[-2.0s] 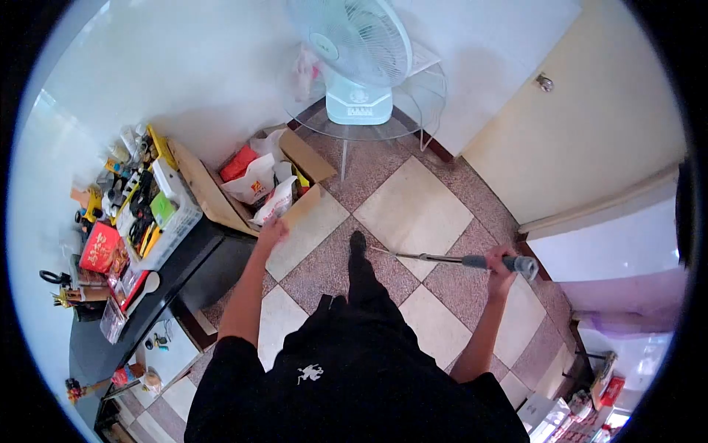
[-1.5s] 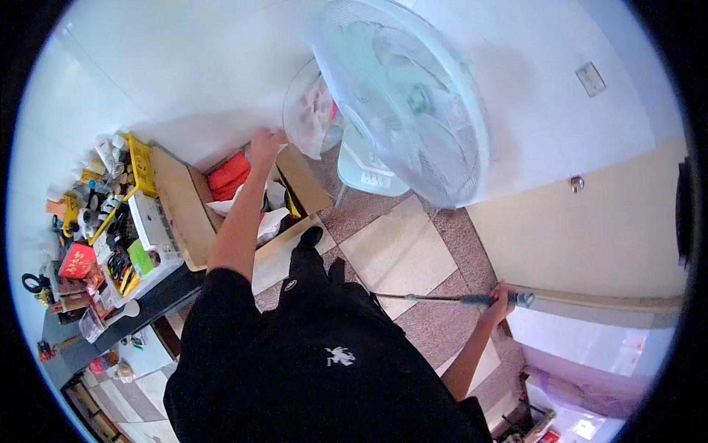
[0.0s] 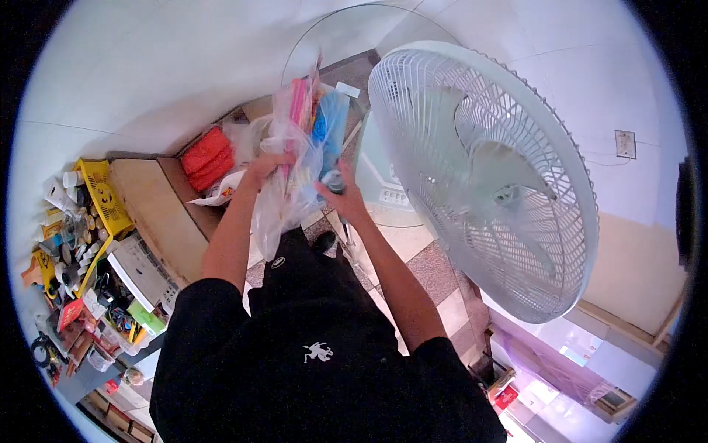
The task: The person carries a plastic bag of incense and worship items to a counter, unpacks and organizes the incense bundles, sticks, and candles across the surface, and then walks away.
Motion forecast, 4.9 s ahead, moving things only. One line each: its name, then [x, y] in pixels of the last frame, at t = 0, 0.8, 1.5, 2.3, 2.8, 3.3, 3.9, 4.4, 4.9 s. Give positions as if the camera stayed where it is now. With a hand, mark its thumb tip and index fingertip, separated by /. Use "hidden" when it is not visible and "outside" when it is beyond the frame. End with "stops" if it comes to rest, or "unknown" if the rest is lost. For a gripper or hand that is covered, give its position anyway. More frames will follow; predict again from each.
metal pole with grey handle: [338, 205] [353, 258] [296, 393] outside outside outside [109, 435] [87, 414] [79, 403]
translucent plastic carrier bag: [290, 166] [314, 247] [258, 420] outside outside outside outside [91, 422] [79, 398]
blue bag with green incense bundle: [330, 124] [326, 194] [253, 411] outside outside outside outside hidden [72, 393]
left hand: [294, 159]/[294, 153] [309, 226]/[314, 222] [266, 407]/[262, 394] outside outside outside [118, 437]/[115, 432] [92, 416]/[90, 412] [79, 395]/[78, 392]
right hand: [319, 190]/[343, 162] [331, 232]/[332, 219] [280, 404]/[268, 386] outside outside outside outside/[106, 438] [90, 422]/[83, 414] unknown

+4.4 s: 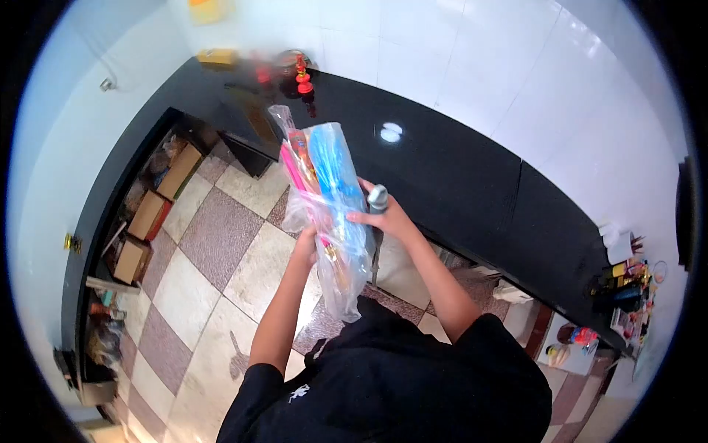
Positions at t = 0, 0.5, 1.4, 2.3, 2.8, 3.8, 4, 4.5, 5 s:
metal pole with grey handle: [377, 216] [410, 191] [427, 210] stops
translucent plastic carrier bag: [329, 216] [317, 170] [330, 146] [319, 135] [326, 159] [369, 135] stops
clear packet of pink incense sticks: hidden [298, 132] [304, 124] [306, 103] [314, 115] [277, 125] [278, 133] [264, 141] [278, 130]
clear incense packet with pink and yellow label: hidden hidden hidden hidden hidden [328, 116] [334, 76] [273, 98] [275, 137]
long yellow incense box: hidden [314, 127] [326, 111] hidden hidden [306, 95] stops
blue bag with green incense bundle: [334, 172] [327, 137] [344, 117] [366, 112] stops
left hand: [323, 221]/[331, 216] [308, 155]/[312, 155] [315, 135]/[323, 145] [296, 118]/[303, 118] [312, 114]/[322, 104] [265, 122]/[268, 120] [262, 130]/[265, 128] [257, 109]/[265, 117] [258, 132]/[262, 129]
right hand: [351, 219]/[356, 181] [421, 150]/[422, 158] [334, 131]/[340, 126] [339, 97]/[341, 96] [321, 153]/[336, 152] [321, 125]/[331, 123] [324, 86]/[332, 82] [266, 93]/[259, 92] [306, 136]/[322, 138]

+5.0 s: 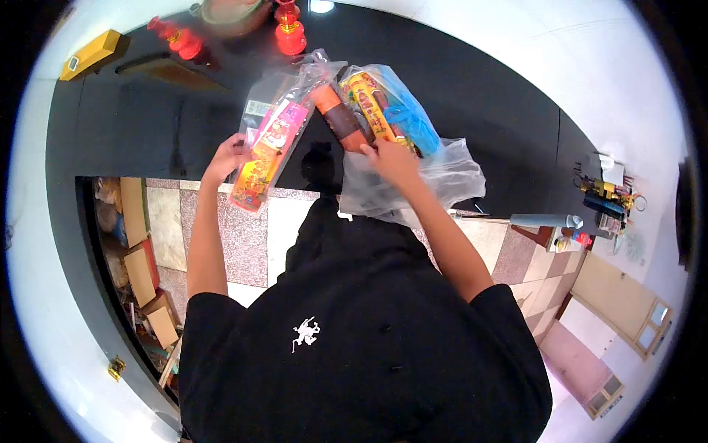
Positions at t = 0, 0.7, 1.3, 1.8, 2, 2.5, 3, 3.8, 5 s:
clear packet of pink incense sticks: [259, 116] [248, 99] [237, 112] stops
clear incense packet with pink and yellow label: [274, 142] [264, 122] [240, 141] stops
orange and brown incense tube: [340, 119] [418, 111] [401, 130] [382, 22] [366, 16] [357, 15] stops
thin clear sleeve of dark incense: [337, 89] [337, 89] [362, 118] [351, 148] [328, 121] stops
long yellow incense box: [371, 109] [371, 109] [371, 109] [371, 109] [408, 101] [397, 93] [357, 89] [331, 92] [299, 114]
left hand: [254, 158]/[250, 142] [243, 116]/[228, 99] [366, 121]/[363, 118] [372, 29]/[354, 11] [375, 25]/[354, 2] [357, 34]/[336, 25] [351, 93]/[351, 87] [302, 83]/[303, 78] [343, 124]/[348, 128]
right hand: [362, 155]/[380, 143] [413, 147]/[423, 129] [398, 147]/[396, 151] [414, 140]/[410, 133] [411, 118]/[411, 104] [415, 124]/[418, 112] [376, 138]/[379, 120] [402, 122]/[396, 126] [423, 126]/[428, 108]

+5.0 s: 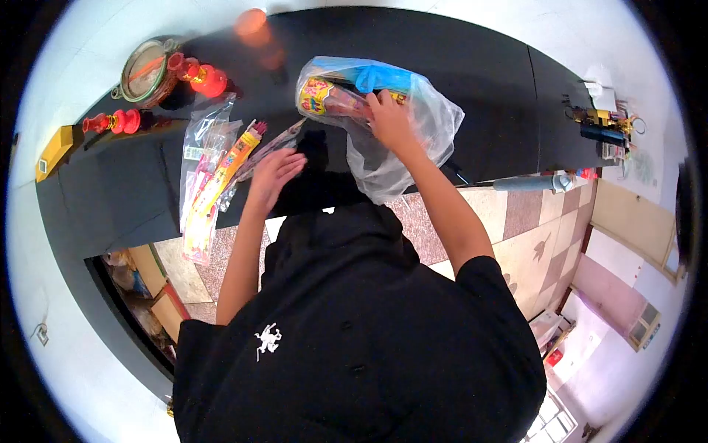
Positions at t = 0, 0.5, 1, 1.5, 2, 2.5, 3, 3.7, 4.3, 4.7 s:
translucent plastic carrier bag: [387, 131] [387, 131] [387, 131] [387, 131] [387, 131] [407, 102] [429, 106] [431, 118] stops
large clear packet of red incense with yellow labels: [352, 104] [344, 122] [288, 119] [266, 137] [266, 170] [309, 176] [312, 165] [304, 132] [319, 163] [343, 158]
red wrapped incense bundle: hidden hidden [339, 94] [339, 94] [339, 94] [371, 80] [382, 79] [414, 42] [330, 149] [365, 122]
blue bag with green incense bundle: [374, 78] [374, 78] [374, 78] [374, 78] [374, 78] [374, 78] [374, 78] [374, 78] [374, 78] [397, 69]
left hand: [282, 152]/[291, 151] [319, 110]/[325, 103] [233, 115]/[241, 99] [203, 149]/[208, 131] [220, 194]/[219, 179] [270, 199]/[268, 185] [300, 192]/[311, 208] [306, 115]/[291, 96] [317, 134]/[313, 138] [354, 107]/[359, 95]
right hand: [370, 119]/[369, 99] [360, 136]/[361, 108] [365, 140]/[369, 132] [372, 146]/[373, 141] [368, 124]/[369, 102] [401, 94]/[403, 82] [414, 92]/[418, 81] [435, 76]/[440, 68] [343, 142]/[336, 134] [420, 92]/[417, 80]

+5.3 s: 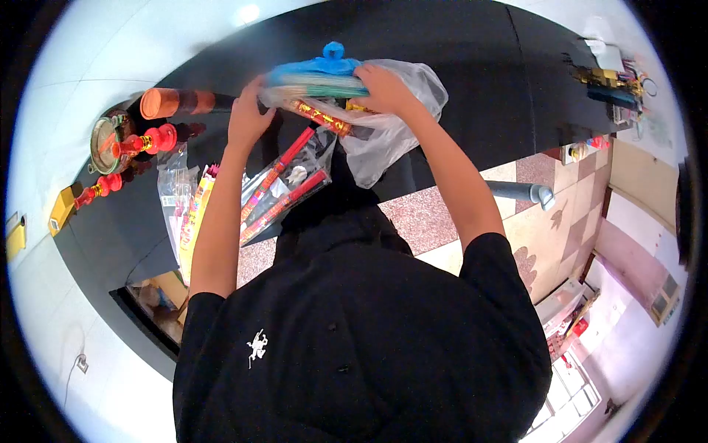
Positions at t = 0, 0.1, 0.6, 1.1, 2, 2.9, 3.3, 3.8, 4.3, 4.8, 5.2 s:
translucent plastic carrier bag: [378, 122] [378, 122] [378, 122] [374, 132] [384, 124] [384, 124] [393, 124] [386, 123] [379, 123] [379, 117] [385, 118]
blue bag with green incense bundle: [317, 80] [319, 79] [331, 42] [247, 83] [233, 125] stops
red candle with gold lettering: [323, 117] [323, 117] [323, 117] [323, 117] [326, 121] [295, 90] [343, 110] [342, 102] [342, 100] [342, 99] [294, 124]
small gold and red candle holder: [356, 106] [356, 106] [356, 106] [356, 106] [394, 78] [445, 87] [403, 94] [408, 104] [418, 105] [489, 92] [370, 112]
small red candle in clear wrapper: hidden hidden hidden [363, 120] [363, 120] [363, 120] [373, 111] [387, 101] [402, 89] [466, 91] [352, 129]
left hand: [273, 108]/[265, 77] [268, 110]/[262, 81] [328, 59]/[325, 53] [258, 101]/[246, 80] [312, 124]/[323, 107] [316, 73]/[314, 61] [363, 93]/[356, 84] [359, 87]/[351, 79] [360, 85]/[350, 75] [361, 86]/[353, 77] [304, 97]/[307, 84]
right hand: [356, 102]/[354, 74] [359, 102]/[357, 75] [341, 86]/[346, 63] [390, 125]/[398, 97] [384, 89]/[403, 78] [440, 87]/[449, 89] [400, 105]/[413, 92] [404, 117]/[413, 105] [403, 119]/[420, 105] [458, 96]/[456, 88] [363, 125]/[367, 105]

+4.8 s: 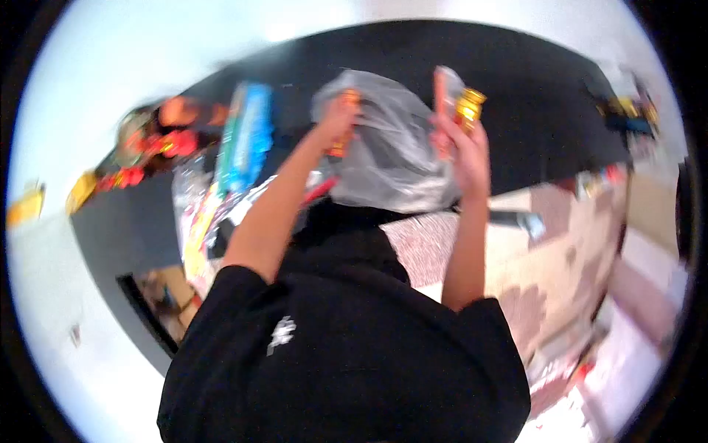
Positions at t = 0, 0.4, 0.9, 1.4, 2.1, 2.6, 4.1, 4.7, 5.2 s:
large clear packet of red incense with yellow labels: [310, 190] [310, 190] [310, 190] [310, 190] [310, 190] [310, 190] [275, 200] [297, 190] [293, 191]
red wrapped incense bundle: [281, 182] [281, 182] [281, 182] [281, 182] [281, 182] [281, 182] [301, 169] [356, 130] [394, 169]
red candle with gold lettering: [344, 122] [297, 139] [185, 213] [159, 225] [155, 204] [150, 209] [155, 212] stops
small gold and red candle holder: [468, 111] [371, 124] [205, 184] [161, 212] [147, 206] [140, 212] [146, 215] stops
small red candle in clear wrapper: [442, 111] [349, 141] [208, 191] [150, 219] [139, 206] [133, 211] [142, 219] stops
left hand: [362, 110]/[358, 102] [302, 117]/[307, 105] [162, 206]/[175, 170] [152, 220]/[145, 204] [157, 210]/[129, 204] [149, 212]/[131, 211] [263, 220]/[272, 208] [280, 228]/[273, 214] [319, 189]/[326, 170]
right hand: [444, 119]/[446, 111] [351, 145]/[358, 127] [195, 213]/[201, 180] [177, 255]/[167, 228] [257, 255]/[263, 248] [274, 241]/[282, 243] [281, 179]/[275, 181] [340, 135]/[341, 141] [379, 171]/[394, 168]

